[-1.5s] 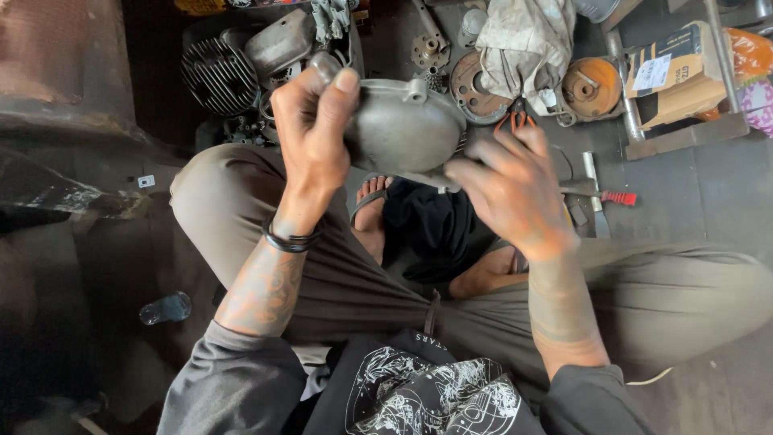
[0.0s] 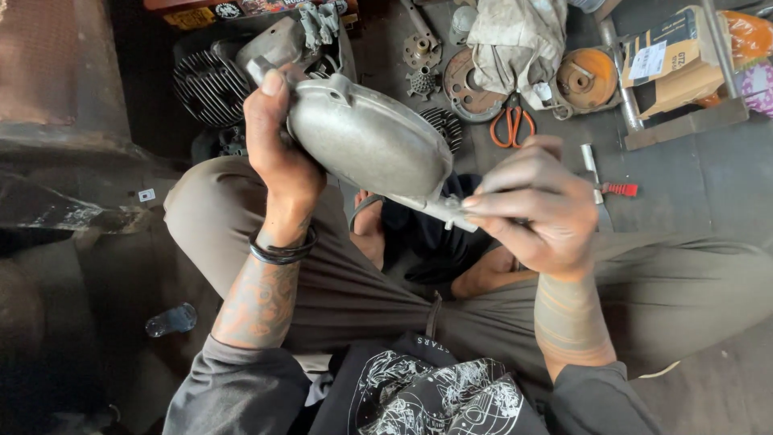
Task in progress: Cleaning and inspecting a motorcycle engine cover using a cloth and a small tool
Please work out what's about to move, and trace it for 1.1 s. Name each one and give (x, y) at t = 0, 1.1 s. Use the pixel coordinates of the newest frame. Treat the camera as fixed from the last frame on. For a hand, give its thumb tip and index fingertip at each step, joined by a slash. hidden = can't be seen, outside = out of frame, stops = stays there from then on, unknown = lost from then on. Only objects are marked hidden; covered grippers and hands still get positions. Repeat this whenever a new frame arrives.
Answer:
thin steel cable brush with frayed tip: (457, 205) (436, 190)
left hand: (271, 79)/(307, 88) (300, 77)/(315, 92)
right hand: (469, 205)/(468, 204) (447, 181)/(445, 187)

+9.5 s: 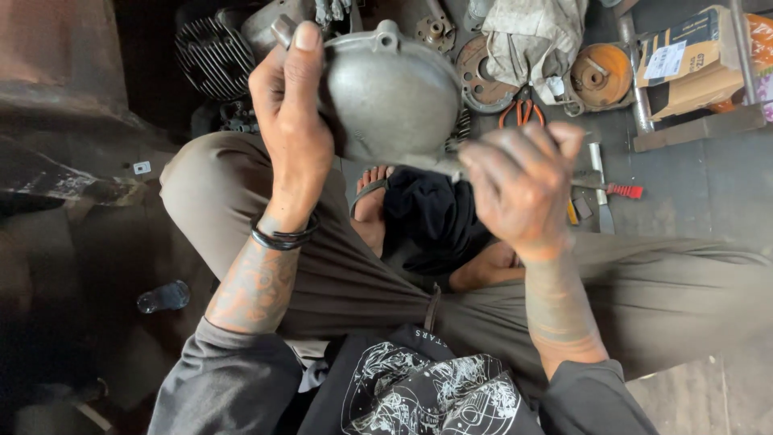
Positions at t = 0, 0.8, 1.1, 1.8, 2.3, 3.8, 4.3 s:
silver domed metal engine cover: (389, 99) (388, 94) (406, 111) (395, 98) (411, 136) (435, 192) (433, 189)
thin steel cable brush with frayed tip: (455, 146) (464, 147) (433, 171) (462, 139) (474, 176) (495, 171) (492, 163)
left hand: (306, 35)/(296, 96) (295, 32)/(284, 98) (323, 48)/(310, 106) (320, 31)/(305, 90) (363, 43)/(352, 97) (446, 106)/(419, 144) (442, 105)/(423, 143)
right hand: (469, 153)/(462, 163) (475, 150)/(473, 155) (446, 168)/(442, 168) (470, 146)/(473, 149) (482, 168)/(485, 171) (506, 160)/(508, 163) (502, 160)/(500, 162)

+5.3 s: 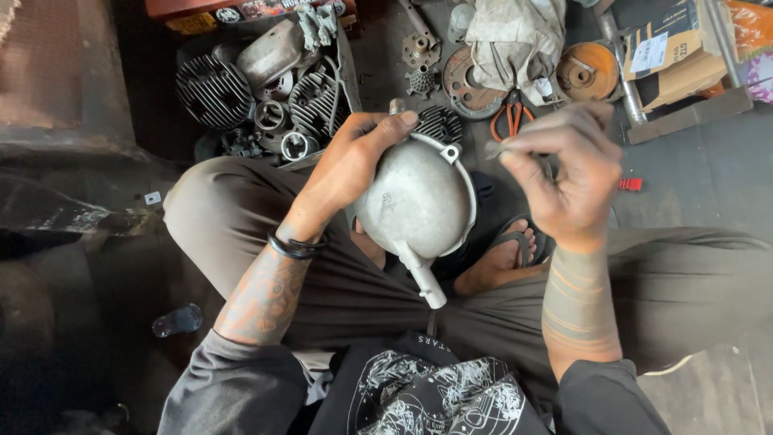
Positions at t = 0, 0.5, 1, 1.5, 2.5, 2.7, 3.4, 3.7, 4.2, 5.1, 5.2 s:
silver domed metal engine cover: (414, 198) (408, 203) (406, 197) (393, 194) (398, 192) (400, 195) (403, 193) (395, 192) (396, 191) (404, 217) (405, 217)
thin steel cable brush with frayed tip: (494, 150) (459, 186) (456, 167) (462, 166) (452, 168) (443, 178) (459, 165) (440, 174) (484, 164) (490, 190) (459, 206)
left hand: (410, 114)/(402, 133) (423, 130)/(387, 160) (410, 116)/(389, 154) (395, 113)/(368, 151) (396, 115)/(362, 154) (406, 124)/(368, 160) (393, 110)/(362, 151) (395, 117)/(365, 156) (385, 106)/(351, 146) (410, 125)/(391, 168) (414, 128)/(386, 169)
right hand: (501, 147)/(506, 151) (464, 179)/(470, 186) (462, 164)/(463, 165) (471, 168)/(472, 164) (461, 171)/(457, 166) (451, 175)/(449, 173) (471, 170)/(467, 167) (449, 173)/(445, 173) (494, 162)/(496, 161) (502, 189)/(507, 188) (472, 200)/(467, 200)

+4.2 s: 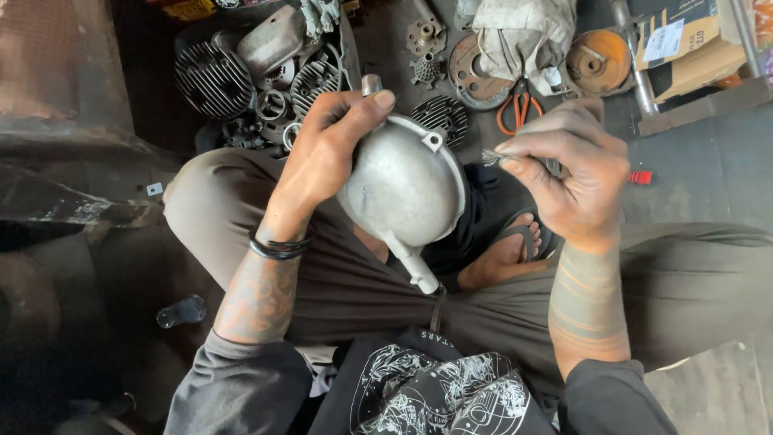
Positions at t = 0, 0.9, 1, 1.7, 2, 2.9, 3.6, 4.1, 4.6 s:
silver domed metal engine cover: (401, 185) (409, 211) (411, 212) (410, 204) (421, 221) (435, 186) (457, 170) (471, 191) (469, 204)
thin steel cable brush with frayed tip: (493, 157) (499, 184) (466, 200) (467, 183) (492, 139) (502, 150) (480, 156) (474, 164) (474, 168)
left hand: (390, 96)/(355, 138) (416, 116)/(396, 160) (420, 119)/(391, 162) (417, 113)/(390, 156) (437, 132)/(407, 169) (430, 108)/(407, 150) (427, 173)/(430, 161) (441, 195)/(440, 178) (441, 199)/(446, 181)
right hand: (503, 155)/(505, 154) (511, 183)/(516, 182) (480, 194)/(475, 194) (480, 186)/(478, 179) (498, 148)/(501, 153) (514, 144)/(519, 147) (494, 156)/(493, 150) (484, 156)/(486, 157) (483, 162)/(486, 162)

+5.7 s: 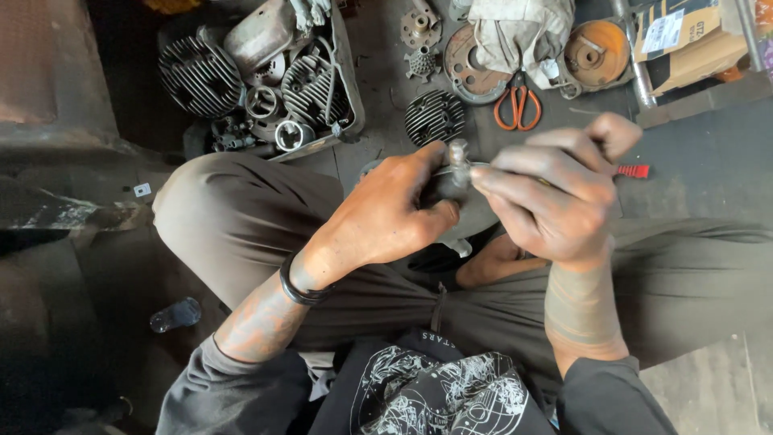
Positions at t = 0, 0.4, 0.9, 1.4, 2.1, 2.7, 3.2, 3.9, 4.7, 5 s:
silver domed metal engine cover: (465, 201) (466, 203) (468, 206) (464, 205) (458, 190) (464, 211) (457, 194) (572, 178) (534, 132) (505, 154)
thin steel cable brush with frayed tip: (465, 174) (482, 155) (480, 170) (467, 181) (477, 132) (562, 185) (465, 243) (492, 236) (521, 229) (637, 215)
left hand: (448, 208)/(436, 193) (446, 211)/(437, 192) (449, 213)/(440, 196) (449, 211)/(437, 194) (442, 205)/(430, 183) (436, 210)/(435, 190) (433, 211)/(444, 184) (540, 254)/(508, 91) (502, 205)/(469, 81) (436, 210)/(431, 94)
right hand: (490, 170)/(479, 176) (496, 163)/(486, 166) (496, 169)/(481, 177) (485, 183)/(476, 173) (491, 130)/(486, 144) (569, 129)/(573, 123) (531, 120)/(527, 116) outside (736, 120)/(726, 116) outside

